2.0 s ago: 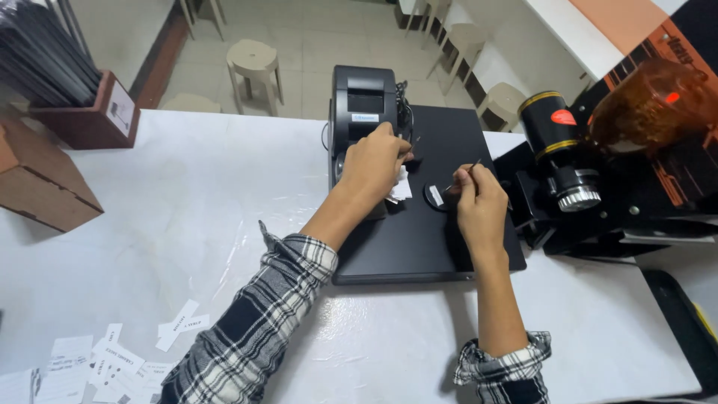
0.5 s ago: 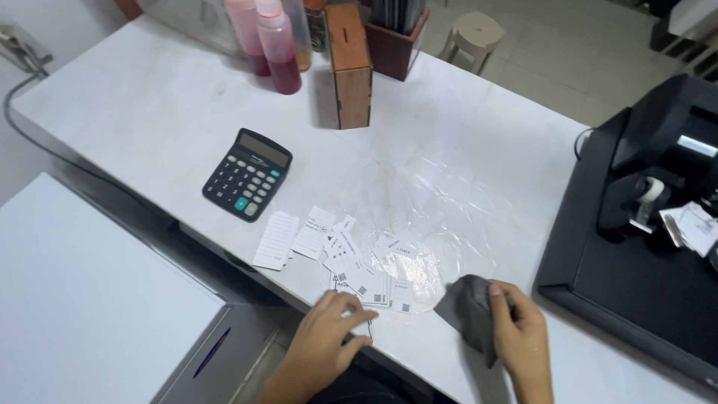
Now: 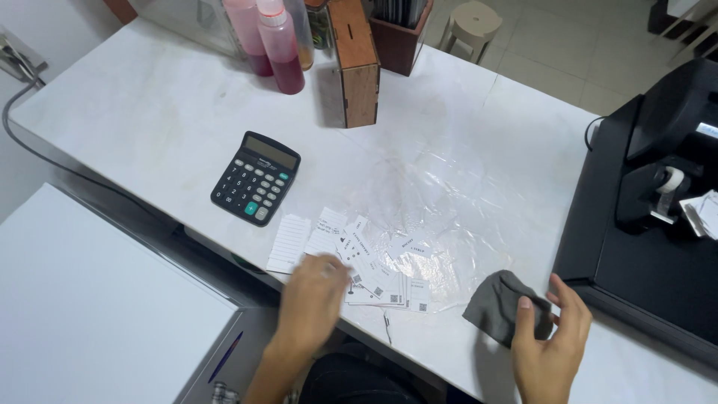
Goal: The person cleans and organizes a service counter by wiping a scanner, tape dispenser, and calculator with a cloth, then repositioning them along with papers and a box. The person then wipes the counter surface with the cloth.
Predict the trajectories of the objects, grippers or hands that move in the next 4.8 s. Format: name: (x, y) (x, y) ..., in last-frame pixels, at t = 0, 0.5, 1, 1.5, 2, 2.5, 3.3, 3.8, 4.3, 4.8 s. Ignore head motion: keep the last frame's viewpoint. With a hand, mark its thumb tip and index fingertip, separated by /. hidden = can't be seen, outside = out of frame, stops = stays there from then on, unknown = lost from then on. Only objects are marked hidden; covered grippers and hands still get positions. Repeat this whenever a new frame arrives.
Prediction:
gray cloth: (501, 306) (521, 296) stops
stack of blank lined paper slips: (288, 244) (302, 227) (287, 224) (466, 272) (582, 325) (578, 322) (562, 323) (552, 340) (540, 321) (572, 333)
stack of handwritten paper slips: (326, 232) (326, 232) (333, 209) (498, 255) (610, 320) (609, 324) (629, 331) (628, 341) (610, 329) (610, 341)
left hand: (348, 281)/(350, 271) (317, 248)/(281, 227) (295, 237)/(275, 211) (458, 273)/(480, 224) (599, 336)/(600, 281) (599, 332)/(606, 282) (579, 344)/(597, 301) (587, 369)/(595, 324) (606, 345)/(564, 298) (621, 388)/(585, 307)
right hand: (525, 301)/(554, 277) (360, 258)/(358, 234) (339, 209)/(343, 199) (472, 263)/(466, 256) (590, 315)/(574, 294) (576, 313)/(557, 294) (583, 322)/(570, 307) (591, 339)/(567, 318) (563, 333)/(545, 318) (576, 327)/(554, 312)

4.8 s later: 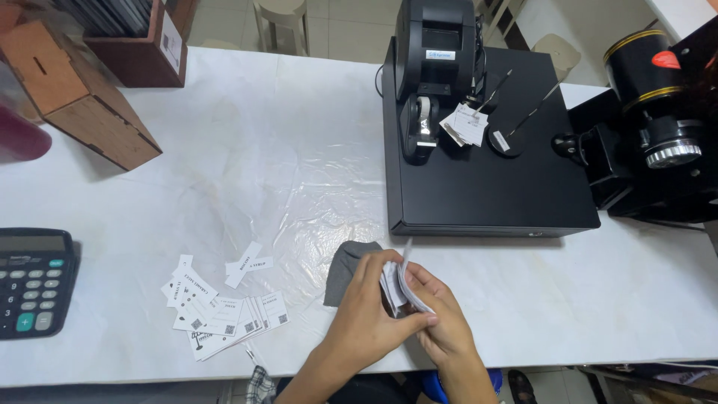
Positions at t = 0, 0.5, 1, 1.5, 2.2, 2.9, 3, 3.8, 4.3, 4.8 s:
stack of blank lined paper slips: (392, 287) (392, 306) (381, 306) (401, 293) (541, 183) (512, 200) stops
stack of handwritten paper slips: (412, 285) (421, 287) (463, 191) (448, 186) (448, 186) (448, 186) (448, 186) (448, 186) (448, 186) (468, 194)
receipt spike with papers: (464, 126) (464, 126) (464, 126) (464, 126) (464, 126) (464, 126) (464, 126) (449, 173) (414, 198) (425, 184)
left hand: (434, 319)/(396, 259) (418, 330)/(404, 287) (402, 321)/(390, 284) (406, 313)/(401, 257) (418, 307)/(400, 257) (319, 297)/(321, 278) (348, 286)/(354, 274) (480, 253)/(450, 201) (411, 227)/(380, 183) (422, 206)/(403, 164)
right hand: (409, 273)/(394, 265) (421, 278)/(399, 275) (464, 185)/(485, 159) (409, 304)/(414, 276) (547, 197)/(573, 172) (515, 136)/(542, 118) (516, 127)/(536, 119) (485, 122)/(471, 132) (489, 176)/(494, 155) (468, 203)/(470, 158)

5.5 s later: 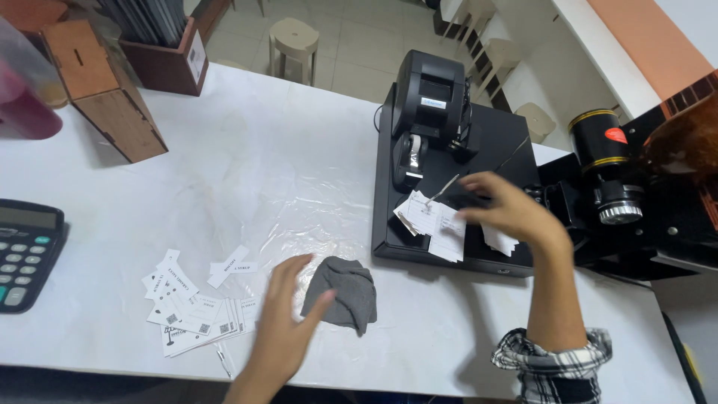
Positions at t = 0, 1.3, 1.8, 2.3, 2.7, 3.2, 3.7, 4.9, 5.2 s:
bunch of printed QR code cards: (197, 318) (197, 318) (197, 318) (197, 318) (197, 318) (197, 318) (197, 318) (180, 324) (200, 316)
left hand: (332, 292)/(310, 256) (217, 324)/(206, 295) (282, 338)/(276, 309) (297, 335)/(296, 309) (299, 336)/(296, 310) (303, 328)/(301, 304) (240, 331)/(238, 310) (192, 294)/(144, 263) (164, 290)/(152, 267)
right hand: (458, 232)/(460, 187) (479, 251)/(506, 230) (447, 274)/(455, 255) (424, 271)/(451, 254) (447, 264)/(458, 240) (478, 237)/(510, 220) (504, 242)/(505, 249) (208, 326)/(216, 270) (238, 312)/(232, 267)

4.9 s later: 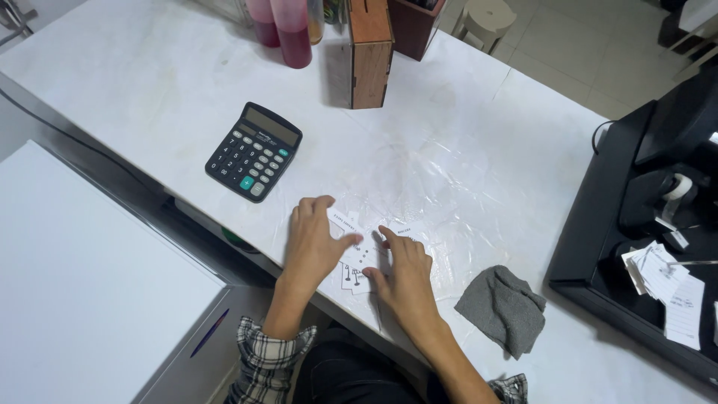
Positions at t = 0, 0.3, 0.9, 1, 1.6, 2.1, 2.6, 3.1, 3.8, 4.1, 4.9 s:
bunch of printed QR code cards: (358, 264) (372, 263) (377, 270) (382, 277) (417, 279) (410, 289) (399, 284) (420, 273) (421, 286) (437, 291) (436, 301)
left hand: (357, 238)/(330, 197) (336, 226)/(332, 202) (370, 291)/(372, 249) (366, 295)/(372, 253) (373, 282)/(399, 259) (372, 284)/(404, 255) (372, 283)/(382, 259) (395, 275)/(393, 257) (381, 283)/(388, 271) (385, 289)/(394, 272) (378, 287)/(387, 272)
right hand: (363, 272)/(385, 225) (390, 270)/(396, 227) (393, 294)/(387, 248) (396, 305)/(387, 251) (414, 297)/(437, 257) (388, 317)/(411, 262) (387, 305)/(406, 279) (431, 283)/(440, 258) (418, 291)/(412, 281) (428, 295)/(422, 281) (427, 309)/(426, 282)

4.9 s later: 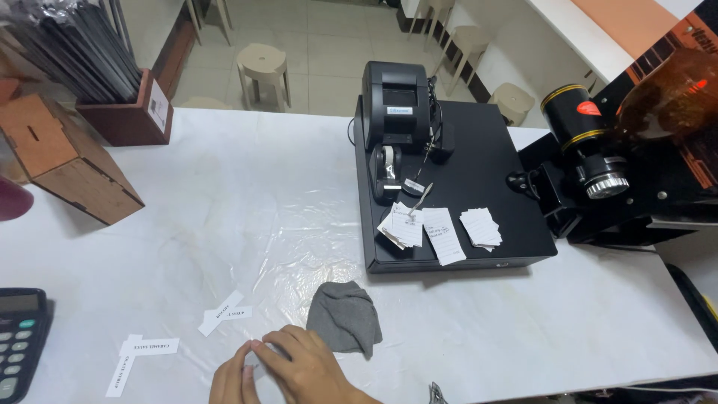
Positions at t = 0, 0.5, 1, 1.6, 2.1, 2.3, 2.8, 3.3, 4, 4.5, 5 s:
bunch of printed QR code cards: (260, 361) (258, 362) (255, 366) (203, 387) stops
narrow white label strips: (137, 353) (137, 353) (150, 327) (133, 337) (161, 345) (178, 357) (150, 370) (170, 374) (153, 375) (155, 372) (239, 360)
narrow white label strips: (223, 313) (223, 313) (223, 313) (217, 299) (220, 294) (193, 321) (172, 359) (180, 369) (163, 371) (164, 368) (246, 358)
left hand: (245, 365)/(246, 345) (240, 366)/(232, 346) (125, 331)/(98, 330) (135, 344)/(116, 340) (154, 358)/(152, 348) (161, 364)/(166, 351) (164, 370)/(153, 346) (170, 378)/(163, 367) (152, 384)/(145, 374) (150, 382)/(150, 370) (224, 361)/(230, 350)
right hand: (271, 367)/(254, 345) (276, 380)/(270, 336) (282, 386)/(282, 326) (232, 301)/(225, 284) (231, 307)/(231, 291) (209, 320)/(208, 308) (181, 376)/(168, 345) (189, 376)/(187, 357) (194, 363)/(184, 357) (179, 373)/(163, 362) (269, 353)/(260, 345)

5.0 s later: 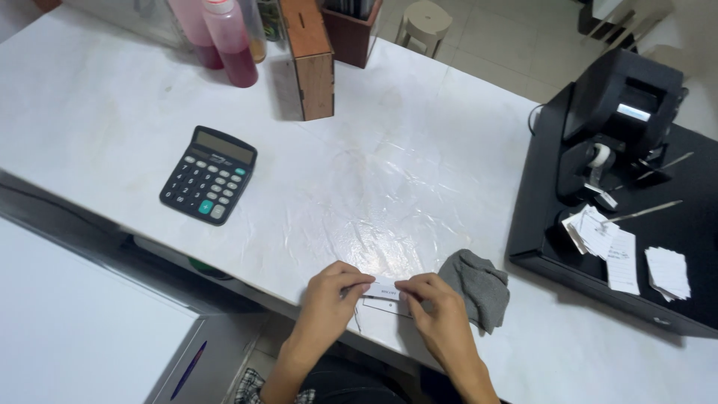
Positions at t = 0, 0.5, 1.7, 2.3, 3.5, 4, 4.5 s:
bunch of printed QR code cards: (384, 303) (410, 293) (471, 322) (528, 363) (710, 192) (705, 190) (709, 193)
narrow white label strips: (384, 290) (400, 292) hidden hidden hidden hidden hidden
narrow white label strips: (384, 290) (400, 292) hidden hidden hidden hidden hidden
left hand: (367, 284)/(373, 277) (382, 299)/(374, 272) (408, 331)/(438, 317) (438, 360)/(462, 348) (428, 323)/(432, 310) (429, 319)/(432, 306) (440, 321)/(441, 306)
right hand: (405, 294)/(398, 284) (432, 298)/(431, 281) (451, 334)/(448, 321) (484, 362)/(483, 350) (702, 216)/(687, 172) (690, 218)/(681, 173) (708, 210)/(707, 175)

